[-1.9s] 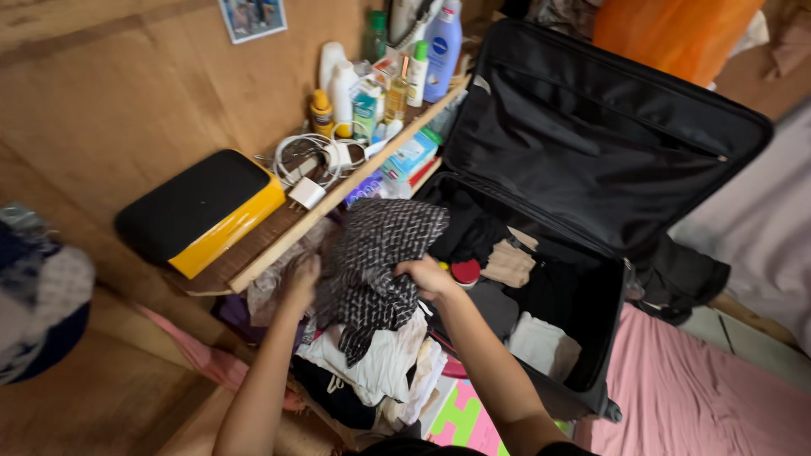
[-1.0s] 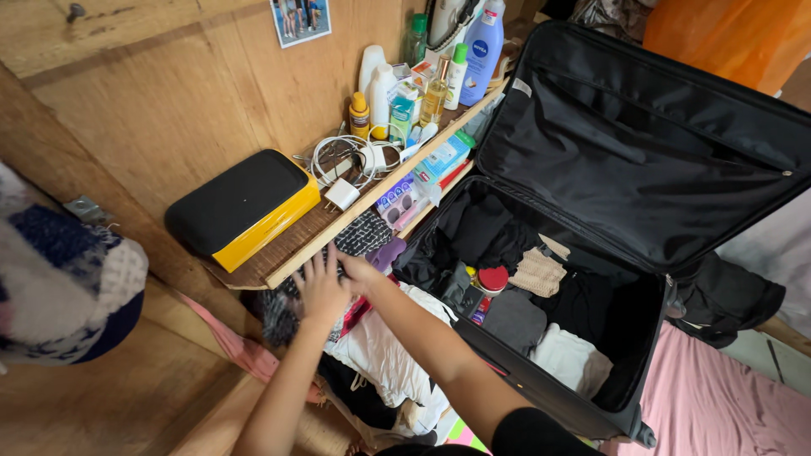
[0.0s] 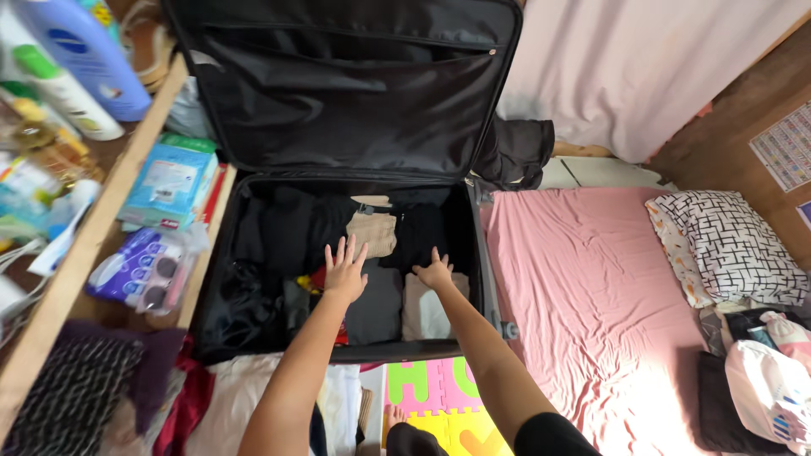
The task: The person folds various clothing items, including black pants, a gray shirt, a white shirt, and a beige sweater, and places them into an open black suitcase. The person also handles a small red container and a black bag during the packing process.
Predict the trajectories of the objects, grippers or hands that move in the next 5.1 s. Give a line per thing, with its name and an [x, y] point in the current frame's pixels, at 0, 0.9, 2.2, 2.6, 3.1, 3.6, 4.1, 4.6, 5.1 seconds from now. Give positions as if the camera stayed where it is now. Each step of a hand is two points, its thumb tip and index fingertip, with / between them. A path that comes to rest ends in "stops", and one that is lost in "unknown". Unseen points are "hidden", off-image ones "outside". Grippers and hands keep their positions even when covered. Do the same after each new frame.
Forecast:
black strappy dress: [418, 234] [422, 227] [374, 254] [370, 241] [345, 281] [372, 298] [351, 265] [370, 291] [419, 367]
left hand: [365, 278]/[364, 245] [369, 278]/[361, 255] [384, 223]/[361, 201] [312, 165]/[321, 169] [307, 176]/[341, 189] [340, 250]/[341, 189] [299, 183]/[304, 174] [340, 219]/[331, 176] [343, 368]/[381, 298]
right hand: [409, 267]/[435, 243] [429, 236]/[430, 222] [384, 232]/[380, 207] [442, 233]/[438, 209] [380, 279]/[416, 212] [417, 186]/[399, 186] [412, 226]/[397, 219] [413, 215]/[406, 205] [473, 305]/[438, 280]

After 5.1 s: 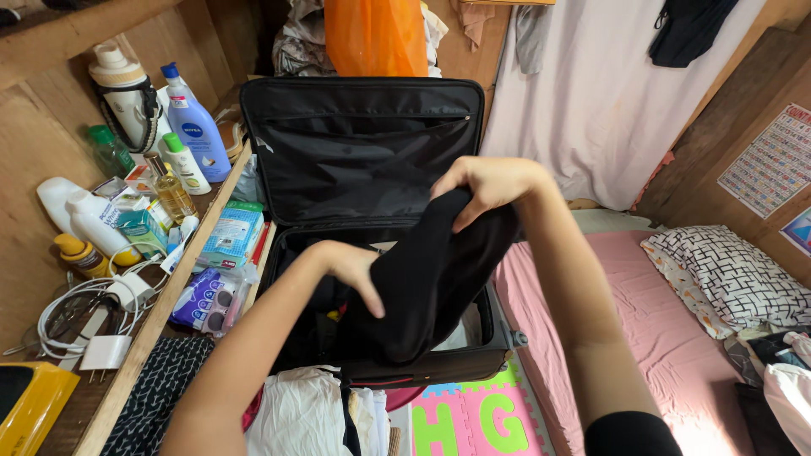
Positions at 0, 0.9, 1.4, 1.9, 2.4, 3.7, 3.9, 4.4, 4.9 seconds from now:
black strappy dress: [428, 279] [391, 185] [374, 185] [372, 247] [378, 239] [378, 229] [384, 196] [385, 193] [372, 195]
left hand: [377, 304]/[400, 263] [293, 102]/[300, 61] [264, 80]/[251, 64] [300, 191]/[282, 178] [306, 209]/[300, 197] [290, 147]/[288, 133] [278, 126]/[276, 108] [278, 142]/[282, 119] [240, 113]/[227, 119]
right hand: [458, 230]/[435, 219] [493, 101]/[487, 65] [492, 98]/[496, 81] [453, 186]/[451, 177] [464, 207]/[456, 192] [474, 152]/[468, 142] [492, 115]/[486, 102] [502, 107]/[500, 93] [519, 103]/[522, 95]

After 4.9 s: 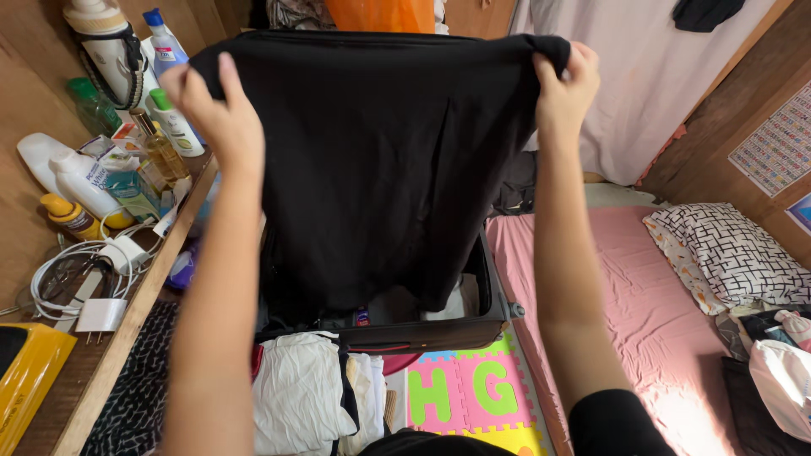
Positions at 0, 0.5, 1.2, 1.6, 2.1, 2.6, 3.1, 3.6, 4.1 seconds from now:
black strappy dress: [374, 158] [379, 206] [422, 201] [391, 197] [369, 238] [369, 220] [371, 277] [380, 271] [383, 260]
left hand: [229, 61]/[216, 68] [267, 127]/[260, 125] [422, 109]/[418, 89] [359, 106]/[324, 74] [352, 246]/[342, 221] [315, 151]/[336, 153] [340, 315]/[351, 304] [368, 305]/[356, 301] [379, 273]/[368, 268]
right hand: [539, 60]/[542, 50] [500, 114]/[497, 105] [418, 84]/[403, 66] [420, 152]/[422, 126] [429, 242]/[411, 222] [404, 164]/[400, 149] [416, 309]/[402, 300] [408, 292]/[417, 275] [385, 304]/[382, 274]

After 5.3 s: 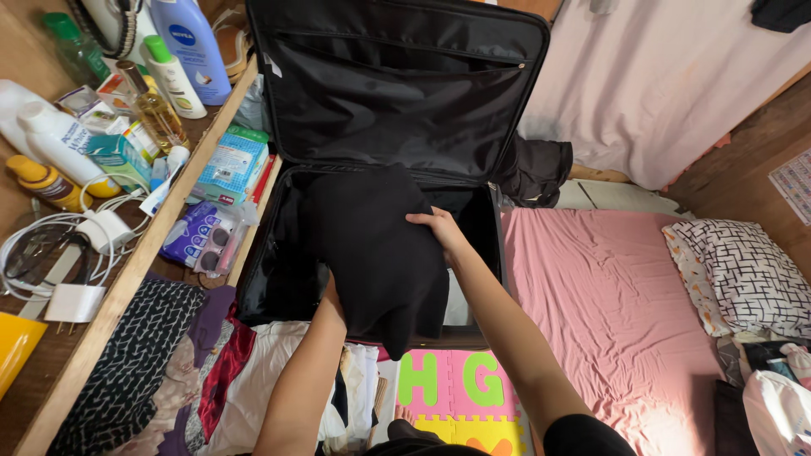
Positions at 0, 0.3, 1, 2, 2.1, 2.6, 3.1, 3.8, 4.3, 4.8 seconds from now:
black strappy dress: [378, 247] [366, 270] [250, 308] [92, 416] outside [108, 423] [112, 410] [91, 444] outside [123, 402]
left hand: [353, 235]/[375, 225] [339, 240]/[359, 226] [155, 336]/[120, 325] [175, 390]/[145, 376] [163, 388]/[118, 360] [174, 367]/[127, 349] [288, 316]/[239, 273] [185, 278]/[166, 273] [205, 315]/[208, 317] [233, 353]/[210, 327]
right hand: [408, 217]/[405, 214] [406, 227]/[386, 231] [313, 256]/[286, 262] [132, 342]/[125, 346] [147, 330]/[145, 333] [278, 298]/[271, 291] [256, 280]/[266, 284] [257, 314]/[273, 313] [195, 299]/[193, 304] [234, 345]/[232, 355]

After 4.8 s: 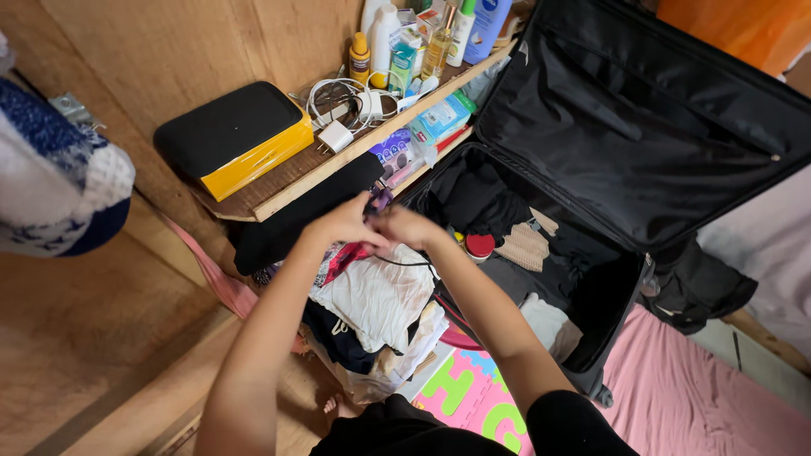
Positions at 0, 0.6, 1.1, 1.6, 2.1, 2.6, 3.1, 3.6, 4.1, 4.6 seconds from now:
black strappy dress: [302, 218] [299, 227] [289, 220] [292, 214] [312, 195] stops
gray long-sleeved shirt: [509, 281] [509, 281] [509, 281] [509, 281] [509, 281] [514, 281] [540, 233] [505, 242] [490, 245] [537, 213]
small folded black garment: hidden hidden hidden hidden hidden hidden [594, 204] [619, 191] [592, 192] [604, 239]
left hand: [382, 236]/[378, 208] [392, 261]/[390, 251] [418, 253]/[415, 250] [380, 278]/[374, 278] [497, 291]/[492, 290] [492, 283]/[487, 287] [502, 242]/[513, 275] [522, 204]/[549, 223] [516, 207]/[526, 223] [558, 224]/[531, 205]
right hand: [380, 233]/[374, 239] [420, 252]/[417, 251] [426, 272]/[430, 253] [485, 282]/[483, 277] [515, 283]/[501, 295] [500, 285]/[500, 306] [536, 270]/[557, 257] [589, 251]/[611, 223] [544, 258]/[559, 244] [546, 243]/[555, 226]

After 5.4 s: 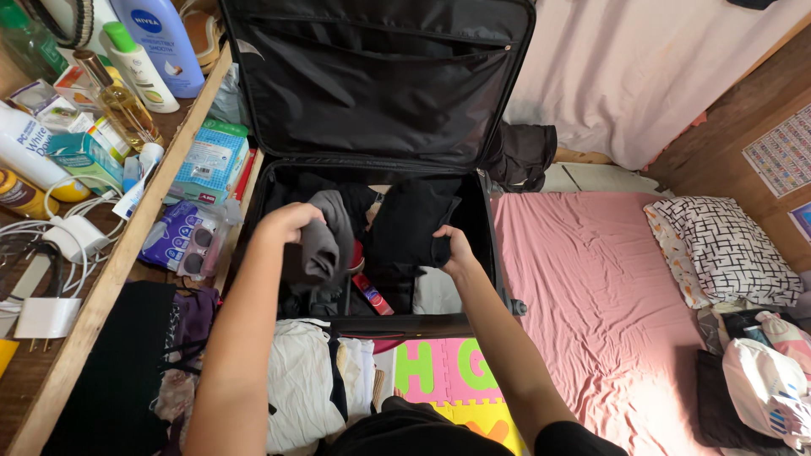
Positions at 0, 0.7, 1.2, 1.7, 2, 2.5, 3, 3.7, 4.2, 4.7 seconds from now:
gray long-sleeved shirt: [323, 241] [335, 217] [376, 230] [404, 233] [396, 246] [418, 222] [419, 162] [387, 151] [386, 191] [407, 213]
small folded black garment: [411, 225] [426, 279] [458, 305] stops
left hand: [320, 218]/[322, 220] [322, 190]/[334, 201] [386, 223]/[381, 187] [379, 203]/[388, 185] [396, 163]/[406, 167] [423, 136]/[416, 139] [368, 81]/[366, 92] [334, 64]/[322, 80] [319, 104]/[329, 114] [426, 149]/[428, 134]
right hand: [438, 234]/[424, 229] [418, 280]/[441, 266] [401, 205]/[392, 200] [422, 203]/[415, 213] [423, 189]/[417, 178] [432, 124]/[423, 131] [494, 85]/[479, 90] [520, 95]/[515, 96] [511, 109]/[497, 114] [423, 126]/[422, 119]

